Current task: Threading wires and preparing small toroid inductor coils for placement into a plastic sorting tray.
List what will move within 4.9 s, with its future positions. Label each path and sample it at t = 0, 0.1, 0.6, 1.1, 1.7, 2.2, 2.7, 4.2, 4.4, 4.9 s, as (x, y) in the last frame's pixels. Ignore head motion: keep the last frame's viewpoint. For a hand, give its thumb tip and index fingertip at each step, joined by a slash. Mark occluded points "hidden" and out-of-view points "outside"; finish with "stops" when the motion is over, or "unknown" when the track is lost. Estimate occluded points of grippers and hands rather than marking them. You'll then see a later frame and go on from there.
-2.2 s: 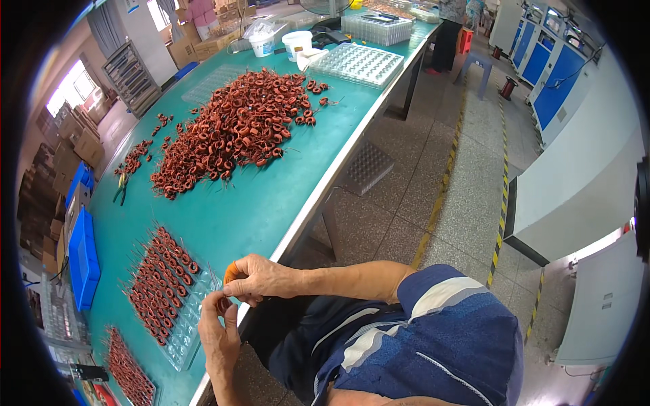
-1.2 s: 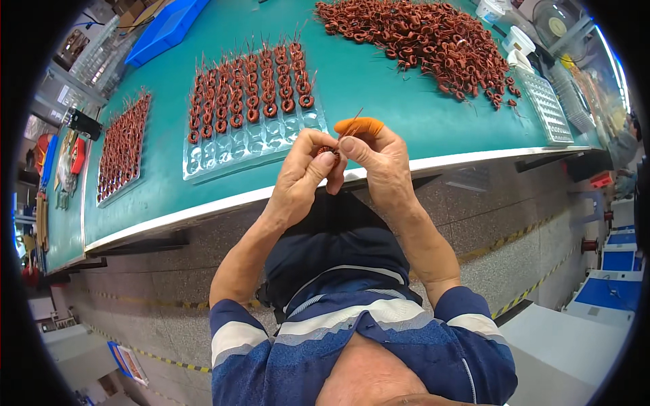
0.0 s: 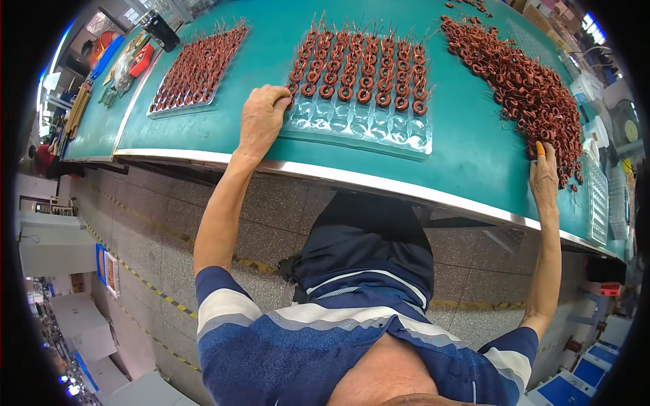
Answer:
copper-wound toroid coil: hidden hidden hidden hidden hidden (435, 121) (419, 153) (436, 139) (428, 139) (432, 149)
left hand: (286, 99)/(286, 96) (286, 97)/(286, 93) (272, 106)/(273, 101) (279, 118)/(282, 115) (301, 115)/(301, 114) (421, 141)/(414, 108) (417, 149)/(420, 144) (443, 147)/(452, 133) (439, 150)/(444, 130) (440, 162)/(441, 137)
right hand: (537, 157)/(540, 146) (536, 155)/(540, 145) (512, 150)/(514, 140) (487, 124)/(496, 120) (507, 136)/(507, 131) (460, 112)/(460, 99) (431, 136)/(428, 130) (480, 146)/(466, 133) (459, 155)/(442, 147) (468, 160)/(455, 162)

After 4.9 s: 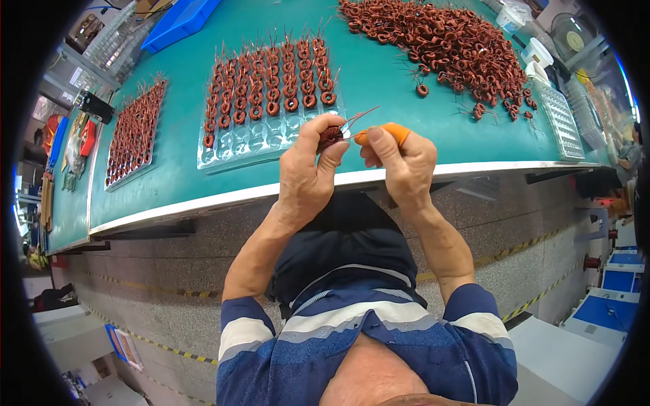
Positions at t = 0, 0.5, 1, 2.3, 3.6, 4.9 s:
copper-wound toroid coil: (331, 135) (346, 129) (341, 152) (341, 135) (346, 149) (323, 159)
left hand: (344, 144)/(337, 121) (347, 141)/(348, 121) (317, 134)/(331, 139) (330, 131)/(332, 119) (333, 147)/(341, 128) (318, 145)/(336, 141)
right hand: (370, 131)/(361, 138) (378, 126)/(368, 127) (346, 152)/(350, 139) (373, 136)/(358, 143) (353, 142)/(347, 132) (342, 155)/(347, 123)

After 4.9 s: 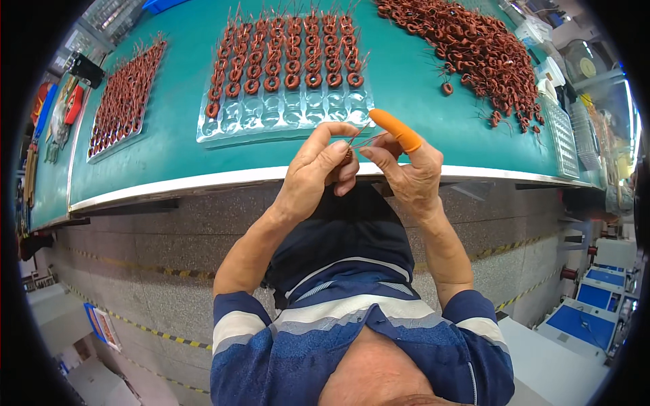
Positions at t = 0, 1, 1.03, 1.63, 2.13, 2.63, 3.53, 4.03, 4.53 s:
copper-wound toroid coil: (344, 155) (306, 157) (306, 157) (232, 103) (232, 111) stops
copper-wound toroid coil: (447, 88) (447, 88) (447, 88) (447, 88) (447, 88) (425, 93) (357, 111) (344, 143) (352, 159)
left hand: (341, 139)/(358, 135) (316, 162)/(317, 147) (315, 162)/(316, 146) (244, 195)/(238, 170) (269, 206)/(271, 186) (322, 189)/(328, 172) (327, 118)/(323, 97) (340, 145)/(333, 127) (369, 173)/(374, 148)
right hand: (364, 152)/(375, 118) (319, 146)/(325, 129) (317, 145)/(322, 129) (230, 93)/(230, 84) (398, 68)/(408, 53) (425, 87)/(428, 83) (362, 128)/(381, 92) (353, 144)/(343, 136) (382, 150)/(366, 141)

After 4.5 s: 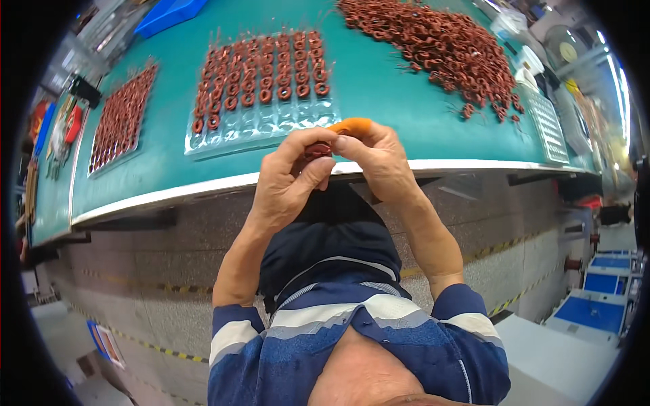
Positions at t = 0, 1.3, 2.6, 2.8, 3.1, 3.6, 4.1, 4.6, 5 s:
copper-wound toroid coil: (318, 151) (244, 154) (287, 153) (289, 157) (282, 154) (278, 150) (289, 163) stops
left hand: (330, 160)/(332, 136) (261, 154)/(263, 137) (290, 160)/(294, 140) (290, 162)/(297, 149) (286, 160)/(293, 148) (287, 153)/(287, 140) (302, 174)/(293, 157) (288, 156)/(297, 142) (285, 156)/(293, 147)
right hand: (341, 138)/(328, 133) (364, 110)/(364, 116) (311, 134)/(313, 123) (309, 143)/(310, 134) (307, 151)/(302, 151) (317, 147)/(317, 153) (309, 156)/(314, 164) (306, 139)/(306, 140) (318, 135)/(304, 137)

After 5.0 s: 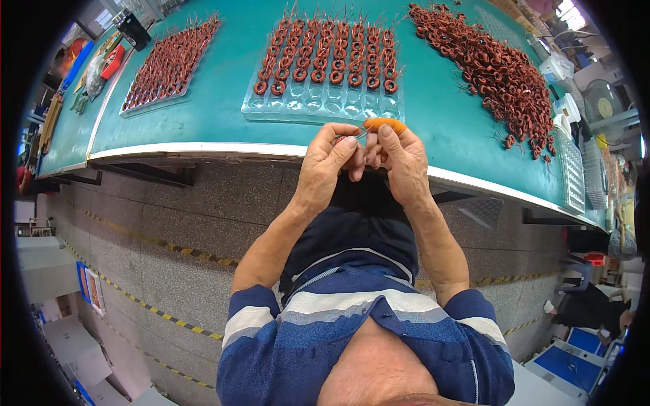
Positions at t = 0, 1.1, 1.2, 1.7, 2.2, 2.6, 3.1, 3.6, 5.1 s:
copper-wound toroid coil: (346, 145) (344, 154) (344, 153) (334, 152) (296, 85) stops
copper-wound toroid coil: hidden hidden hidden hidden hidden hidden (420, 34) (430, 49) (380, 123)
left hand: (350, 137)/(357, 132) (346, 146)/(349, 144) (346, 147)/(348, 143) (346, 155)/(346, 144) (308, 165)/(303, 139) (305, 179)/(308, 164) (315, 189)/(319, 179) (347, 151)/(350, 133) (391, 132)/(396, 114)
right hand: (386, 126)/(369, 126) (364, 139)/(366, 135) (370, 136)/(373, 127) (349, 142)/(352, 129) (303, 75)/(304, 67) (411, 36)/(413, 21) (422, 35)/(424, 31) (436, 61)/(438, 43) (398, 133)/(408, 130)

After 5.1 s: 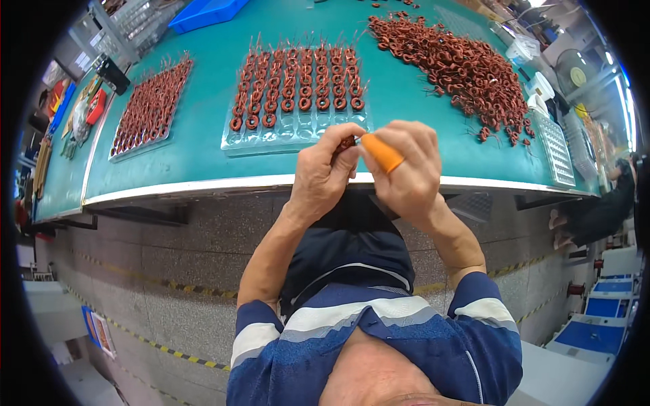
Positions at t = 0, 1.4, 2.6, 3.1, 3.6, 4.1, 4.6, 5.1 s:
copper-wound toroid coil: (346, 143) (319, 154) (321, 164) (328, 164) (326, 170) (316, 169) (318, 177) (329, 186)
left hand: (359, 149)/(361, 131) (330, 156)/(330, 140) (331, 165)/(334, 155) (333, 171)/(330, 158) (341, 179)/(330, 162) (323, 165)/(325, 158) (324, 168)/(328, 170) (331, 174)/(336, 177)
right hand: (364, 149)/(372, 144) (346, 149)/(331, 152) (344, 155)/(346, 149) (349, 155)/(344, 166) (349, 159)/(352, 166) (362, 148)/(349, 149) (368, 147)/(349, 144) (362, 170)/(347, 165)

